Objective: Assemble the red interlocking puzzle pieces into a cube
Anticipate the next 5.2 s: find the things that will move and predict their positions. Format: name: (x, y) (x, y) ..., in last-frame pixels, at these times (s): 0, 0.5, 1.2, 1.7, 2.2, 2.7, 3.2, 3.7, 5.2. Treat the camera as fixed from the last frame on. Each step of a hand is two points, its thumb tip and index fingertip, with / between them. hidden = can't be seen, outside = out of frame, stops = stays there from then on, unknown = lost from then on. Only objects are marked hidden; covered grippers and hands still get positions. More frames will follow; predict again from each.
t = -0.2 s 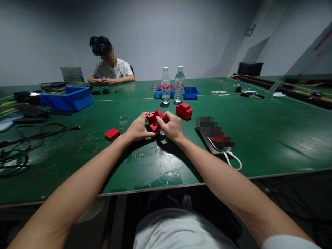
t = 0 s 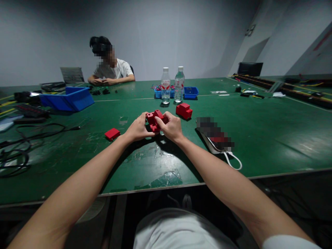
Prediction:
right hand: (155, 117)/(161, 122) (153, 118)/(162, 124) (152, 120)/(161, 123) (153, 117)/(156, 116) (155, 115)/(158, 115) (156, 116)/(158, 115) (154, 117)/(157, 115) (155, 116)/(157, 115) (155, 118)/(156, 111)

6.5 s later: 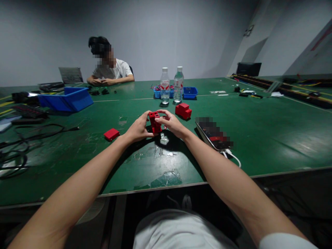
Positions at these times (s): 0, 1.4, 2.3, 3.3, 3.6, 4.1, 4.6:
flat red puzzle piece: (111, 134) hidden (155, 134) (159, 127) (163, 122) (163, 117) (167, 116)
left hand: (157, 134)/(154, 113) (134, 123)/(118, 121) (156, 137)/(157, 109) (156, 138)/(155, 116) stops
right hand: (155, 119)/(156, 113) (154, 120)/(156, 117) (156, 114)/(156, 112) (158, 134)/(154, 123) (159, 124)/(162, 118) (166, 107)/(165, 116) (172, 111)/(167, 115)

